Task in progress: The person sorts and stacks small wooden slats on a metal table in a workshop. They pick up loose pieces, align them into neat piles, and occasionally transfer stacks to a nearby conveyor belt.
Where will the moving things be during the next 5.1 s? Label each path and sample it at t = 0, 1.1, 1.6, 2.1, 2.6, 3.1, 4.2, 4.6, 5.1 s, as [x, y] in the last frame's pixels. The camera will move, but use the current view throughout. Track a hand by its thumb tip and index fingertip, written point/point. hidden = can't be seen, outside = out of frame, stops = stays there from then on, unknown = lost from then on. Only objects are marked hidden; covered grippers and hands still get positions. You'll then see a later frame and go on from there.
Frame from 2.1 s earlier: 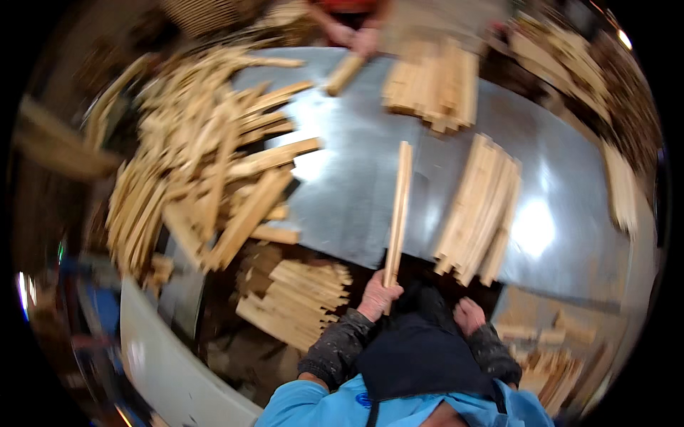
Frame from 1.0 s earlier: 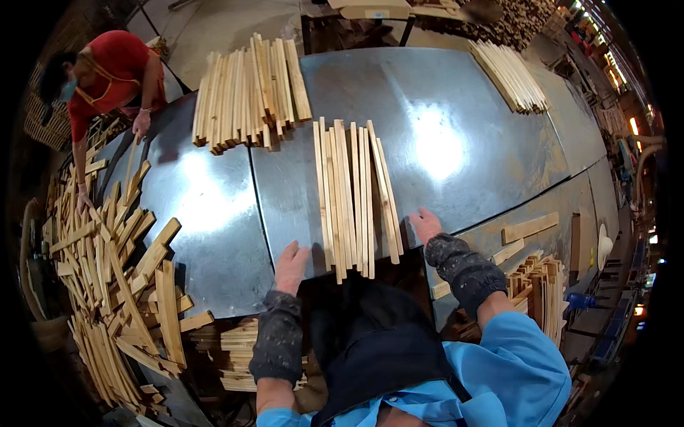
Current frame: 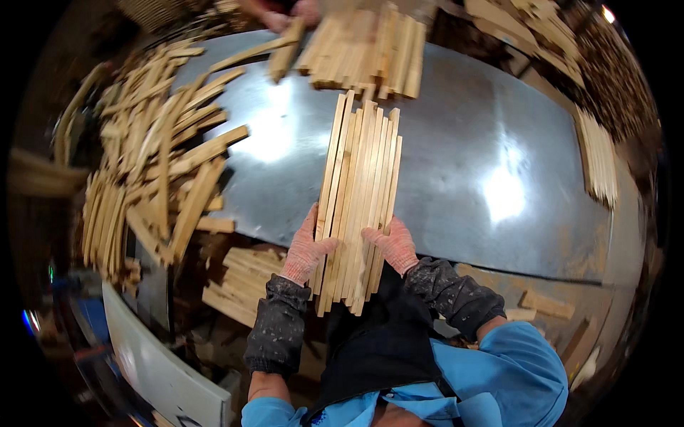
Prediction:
narrow bundle of wooden slats: [358, 201] [200, 418] [179, 418] [175, 417] stops
few pale wooden slats: hidden hidden hidden [166, 421] [173, 423] [186, 426] [184, 424] outside outside
left hand: [339, 241]/[318, 205] [208, 426]/[202, 420] [185, 423]/[179, 417] outside outside outside outside outside outside
right hand: [366, 230]/[372, 216] [205, 415]/[200, 395] [181, 413]/[177, 406] [175, 415]/[172, 405] [166, 412]/[153, 400] [169, 421]/[169, 414] [172, 424]/[170, 415] outside outside

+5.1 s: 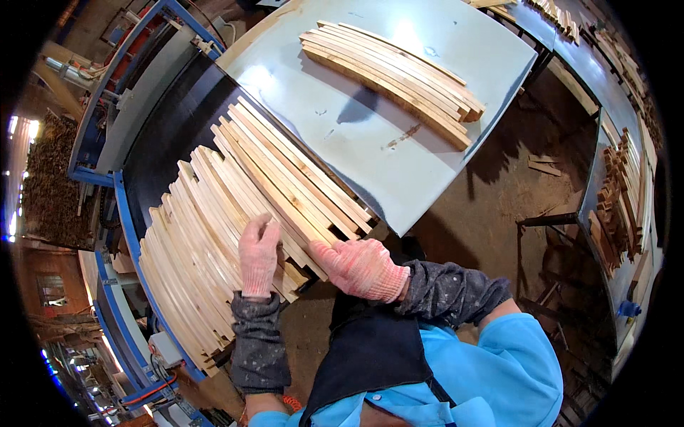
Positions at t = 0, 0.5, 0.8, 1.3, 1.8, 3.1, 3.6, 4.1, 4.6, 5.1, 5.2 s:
few pale wooden slats: [303, 165] [303, 165] [296, 165] [281, 169] stops
wide row of wooden slats: [237, 230] [230, 229] [233, 230] [215, 250] [216, 257] [163, 137] stops
single yellowish wooden slat: [276, 197] [269, 195] [249, 215] [230, 249] [197, 264] [355, 97] [375, 85] [375, 91] stops
left hand: [274, 223]/[272, 217] [282, 201]/[275, 188] [276, 231]/[242, 213] [259, 252]/[242, 236] [209, 299]/[194, 283] [174, 353]/[156, 358] [174, 352]/[155, 356] [176, 353]/[154, 353] [173, 361]/[155, 370] [312, 338]/[313, 330] [333, 329]/[334, 322]
right hand: [330, 266]/[321, 247] [330, 286]/[311, 253] [308, 171]/[313, 152] [282, 182]/[277, 149] [280, 303]/[261, 255] [300, 154]/[311, 119] [391, 111]/[379, 90] [313, 157]/[314, 136] [292, 141]/[296, 124] [310, 145]/[310, 124] [317, 152]/[316, 131]

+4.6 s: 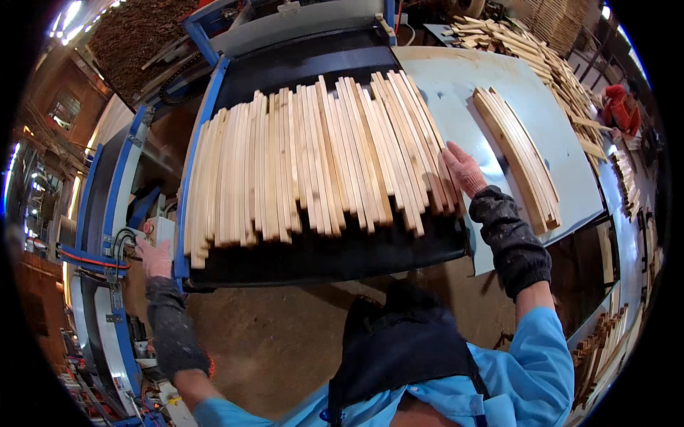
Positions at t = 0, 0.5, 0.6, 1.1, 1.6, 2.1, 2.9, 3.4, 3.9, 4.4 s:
narrow bundle of wooden slats: [518, 156] [518, 156] [518, 156] [518, 156] [518, 156] [518, 156] [517, 157] [501, 160] [504, 161] [522, 171]
single yellowish wooden slat: [510, 163] [510, 163] [510, 163] [510, 163] [510, 163] [510, 163] [510, 163] [480, 166] [477, 168] [523, 169]
left hand: [164, 243]/[135, 236] [323, 316]/[328, 310] [337, 320]/[342, 315] [363, 346]/[363, 344] [362, 319]/[361, 323] [485, 309]/[482, 304] [484, 201]/[473, 174] [492, 190]/[475, 168] [467, 181]/[464, 175] [508, 182]/[504, 178]
right hand: [443, 153]/[447, 144] [451, 165]/[456, 151] [452, 174]/[456, 159] [470, 232]/[471, 216] [474, 311]/[472, 296] [520, 320]/[516, 312] [523, 157]/[523, 161] [497, 168]/[500, 162] [505, 171]/[500, 163] [541, 200]/[534, 193]

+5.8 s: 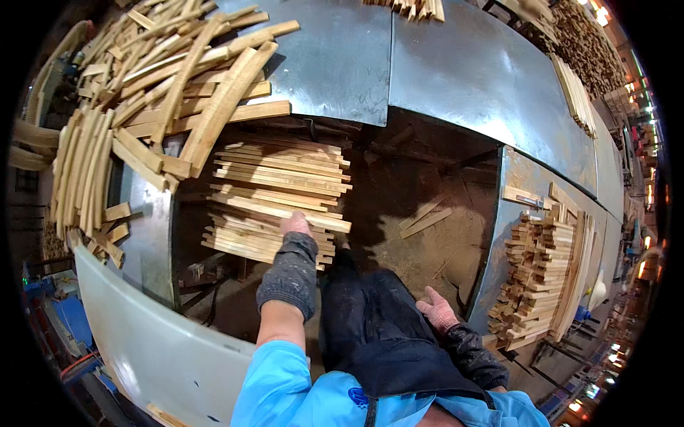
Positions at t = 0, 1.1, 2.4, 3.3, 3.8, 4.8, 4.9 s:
broad bundle of wooden slats: hidden outside outside outside [424, 12] [455, 64] [453, 66]
single golden wooden slat: hidden outside outside outside outside [454, 38] [455, 38]
left hand: [298, 214]/[299, 217] [318, 214]/[323, 218] [384, 16]/[358, 14] outside [418, 24]/[396, 9] [448, 101]/[435, 80] [449, 102]/[435, 81]
right hand: [417, 303]/[428, 288] [423, 187]/[425, 177] [433, 27]/[438, 23] [430, 8]/[437, 13] [456, 37]/[459, 38] [470, 89]/[482, 84] [469, 91]/[481, 86]

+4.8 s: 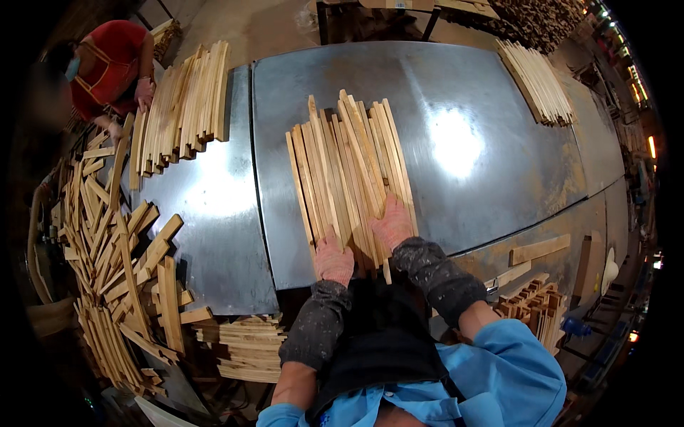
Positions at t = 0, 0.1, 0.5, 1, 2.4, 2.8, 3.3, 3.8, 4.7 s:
broad bundle of wooden slats: [351, 181] [350, 183] [354, 190] stops
single golden wooden slat: [325, 176] [324, 179] [320, 212] [318, 230] [106, 388] [112, 388] [120, 388] [127, 388] [127, 388]
small bunch of wooden slats: [366, 160] [366, 162] [366, 202] [366, 217] [235, 356] [232, 359] [255, 344] [243, 356] hidden
left hand: [346, 248]/[327, 227] [348, 250]/[327, 227] [346, 273]/[330, 251] [324, 294]/[336, 283] [227, 366]/[227, 362] [250, 357]/[243, 359] [263, 340]/[260, 341] [274, 345]/[272, 337] [326, 261]/[319, 250]
right hand: [372, 219]/[391, 195] [372, 219]/[391, 195] [371, 258]/[390, 235] [370, 269]/[389, 247] [288, 366]/[273, 344] [273, 378]/[260, 361] [315, 360]/[316, 341] [321, 346]/[322, 325] [374, 301]/[376, 280]

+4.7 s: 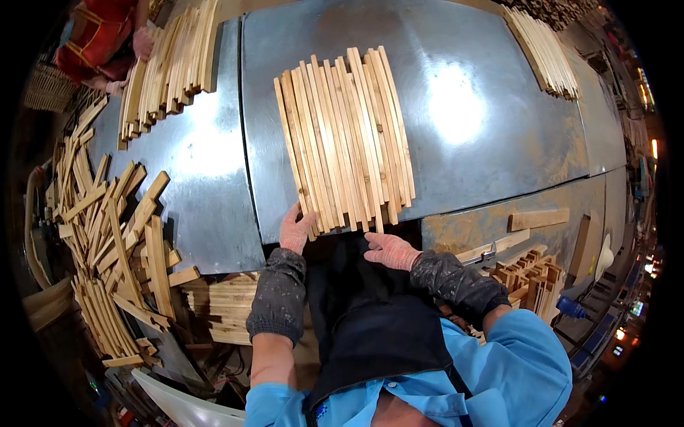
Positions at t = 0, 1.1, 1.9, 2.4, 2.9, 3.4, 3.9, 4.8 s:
three tan wooden slats: [293, 155] [293, 144] [294, 123] [246, 282] [239, 331] [245, 334] [241, 334] hidden
left hand: [316, 212]/[309, 201] [302, 211]/[291, 201] [313, 174]/[288, 166] [283, 300]/[268, 298] [251, 323]/[250, 326] [248, 313]/[252, 321] [243, 315]/[246, 324] [328, 227]/[312, 218]
right hand: [366, 257]/[369, 235] [311, 262]/[321, 234] [326, 269]/[327, 250] [342, 277]/[338, 259] [327, 299]/[330, 285] [321, 304]/[325, 288] [331, 295]/[336, 283] [405, 209]/[427, 190]

